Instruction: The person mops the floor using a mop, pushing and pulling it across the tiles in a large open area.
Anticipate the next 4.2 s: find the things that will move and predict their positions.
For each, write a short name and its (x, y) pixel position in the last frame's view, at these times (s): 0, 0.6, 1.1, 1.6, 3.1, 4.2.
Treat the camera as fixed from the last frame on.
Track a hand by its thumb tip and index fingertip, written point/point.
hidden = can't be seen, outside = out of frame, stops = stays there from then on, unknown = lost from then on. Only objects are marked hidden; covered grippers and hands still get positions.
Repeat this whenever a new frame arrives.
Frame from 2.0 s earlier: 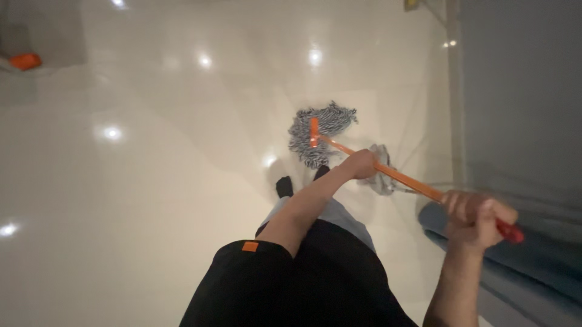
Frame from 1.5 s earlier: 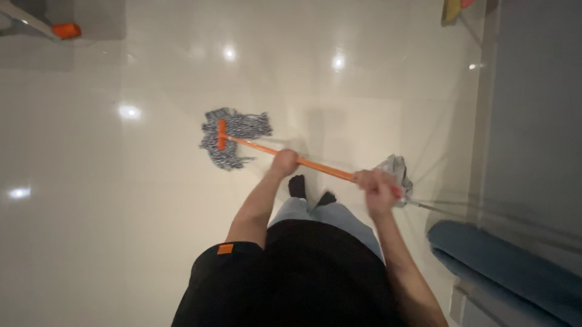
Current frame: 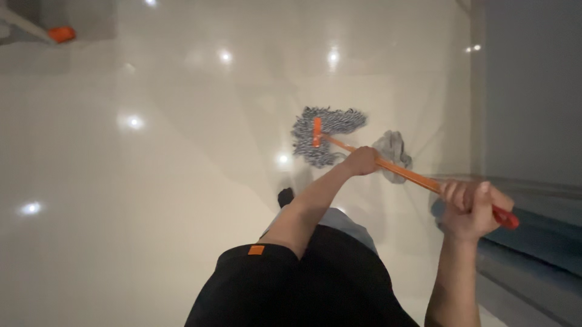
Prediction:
orange-handled string mop: (353, 151) (230, 162) (294, 176) (382, 206) (347, 211) (281, 236)
left hand: (384, 167)/(376, 163) (271, 163)/(264, 167) (332, 177)/(334, 174) (399, 215)/(390, 209) (380, 207)/(369, 205) (320, 227)/(311, 228)
right hand: (482, 189)/(469, 214) (318, 176)/(319, 193) (409, 210)/(401, 232) (388, 267)/(391, 283) (473, 286)/(462, 306) (394, 292)/(391, 306)

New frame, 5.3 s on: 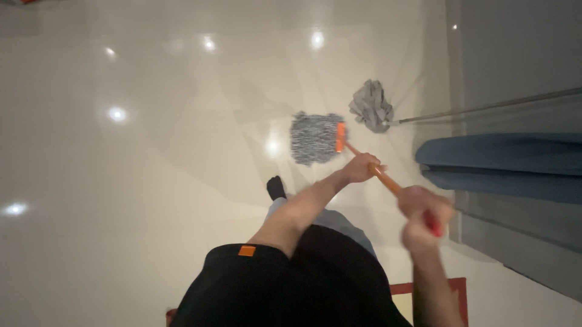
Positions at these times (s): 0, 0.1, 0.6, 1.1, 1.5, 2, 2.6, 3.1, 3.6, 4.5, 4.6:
orange-handled string mop: (358, 153) (373, 155) (361, 163) (257, 184) (278, 183) (366, 197) (327, 212) (234, 225) (312, 231) (406, 255) (392, 255)
left hand: (385, 168)/(376, 170) (393, 171)/(382, 173) (395, 166)/(380, 175) (292, 179)/(287, 180) (318, 175)/(309, 181) (387, 205)/(379, 202) (367, 211)/(356, 215) (272, 215)/(264, 217) (348, 218)/(337, 223) (425, 245)/(413, 246) (414, 245)/(408, 244)
right hand: (413, 201)/(407, 211) (391, 195)/(392, 204) (502, 190)/(497, 218) (359, 191)/(357, 207) (391, 199)/(387, 219) (367, 262)/(370, 269) (458, 280)/(452, 303) (327, 234)/(327, 255) (429, 285)/(424, 307) outside outside

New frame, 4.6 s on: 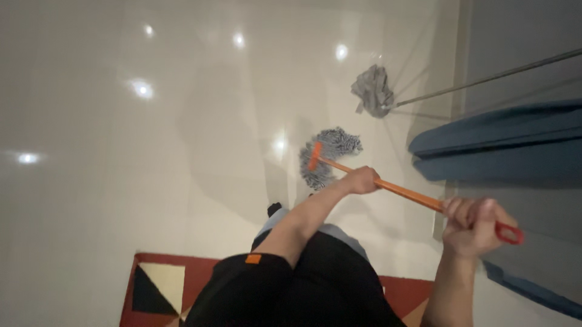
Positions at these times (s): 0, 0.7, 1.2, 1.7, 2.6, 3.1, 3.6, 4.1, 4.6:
orange-handled string mop: (351, 172) (239, 177) (331, 190) (334, 199) (220, 200) (277, 222) (351, 258) (326, 254) (228, 235)
left hand: (380, 187)/(375, 188) (275, 180)/(266, 183) (367, 208)/(354, 211) (366, 215)/(353, 217) (260, 202)/(252, 204) (316, 227)/(309, 225) (373, 265)/(366, 258) (352, 257)/(351, 254) (261, 226)/(254, 228)
right hand: (486, 203)/(474, 229) (323, 196)/(317, 211) (395, 244)/(384, 270) (374, 256)/(372, 273) (285, 234)/(287, 252) (359, 288)/(355, 314) outside outside (297, 273)/(296, 290)

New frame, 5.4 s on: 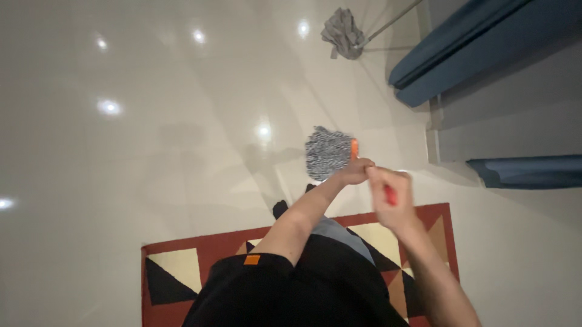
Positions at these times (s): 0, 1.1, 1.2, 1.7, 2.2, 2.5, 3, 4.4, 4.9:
orange-handled string mop: (360, 163) (225, 201) (224, 201) (307, 197) (386, 211) (380, 213) (285, 221) (425, 229) (364, 237)
left hand: (375, 173)/(374, 172) (262, 191)/(254, 197) (261, 189)/(253, 197) (344, 192)/(332, 198) (401, 212)/(388, 214) (406, 210)/(390, 215) (311, 215)/(307, 217) (435, 230)/(422, 231) (381, 231)/(378, 231)
right hand: (372, 174)/(361, 181) (304, 183)/(308, 201) (302, 180)/(306, 199) (413, 207)/(411, 234) (405, 257)/(413, 274) (495, 250)/(493, 274) (389, 229)/(392, 247) (479, 287)/(479, 304) (523, 271)/(513, 293)

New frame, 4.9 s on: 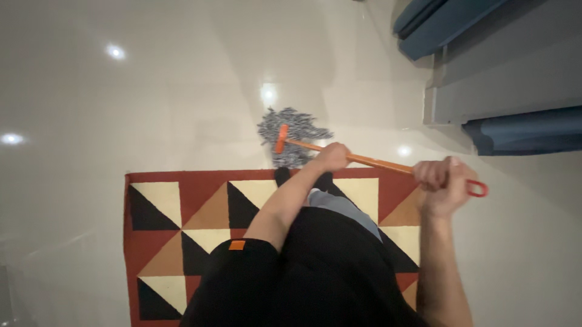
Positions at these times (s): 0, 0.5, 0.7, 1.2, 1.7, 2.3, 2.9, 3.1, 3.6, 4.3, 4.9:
orange-handled string mop: (321, 149) (249, 140) (270, 138) (377, 140) (433, 142) (326, 140) (379, 144) (431, 154) (520, 166) (416, 161) (462, 164)
left hand: (348, 159)/(346, 160) (278, 149)/(273, 151) (306, 146)/(298, 149) (402, 153)/(390, 158) (450, 157)/(430, 164) (348, 147)/(337, 152) (397, 150)/(384, 155) (441, 162)/(425, 167) (515, 178)/(498, 173) (417, 170)/(406, 169) (466, 171)/(446, 173)
right hand: (458, 160)/(445, 186) (338, 155)/(334, 176) (377, 152)/(365, 176) (492, 169)/(477, 198) (559, 182)/(542, 210) (446, 155)/(439, 176) (533, 164)/(516, 191) outside/(573, 212) outside (579, 191)/(563, 211) outside

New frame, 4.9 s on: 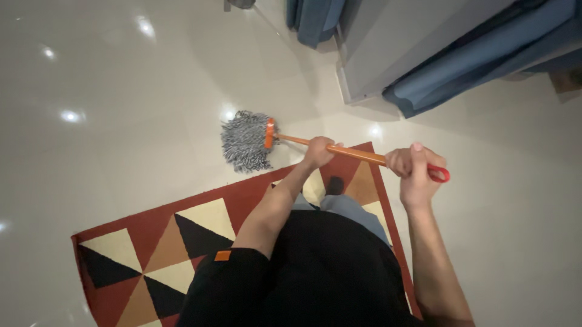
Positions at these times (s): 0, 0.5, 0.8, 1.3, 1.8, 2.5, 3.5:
orange-handled string mop: (307, 143) (387, 138) (407, 137) (365, 136) (383, 135) (447, 137) (454, 146)
left hand: (343, 145)/(330, 152) (409, 150)/(394, 155) (427, 146)/(409, 154) (376, 144)/(372, 139) (396, 139)/(384, 146) (452, 154)/(434, 156) (458, 156)/(444, 160)
right hand: (417, 143)/(411, 174) (456, 160)/(448, 187) (514, 156)/(507, 183) (507, 140)/(497, 163) (533, 143)/(514, 170) (534, 175)/(519, 193) outside

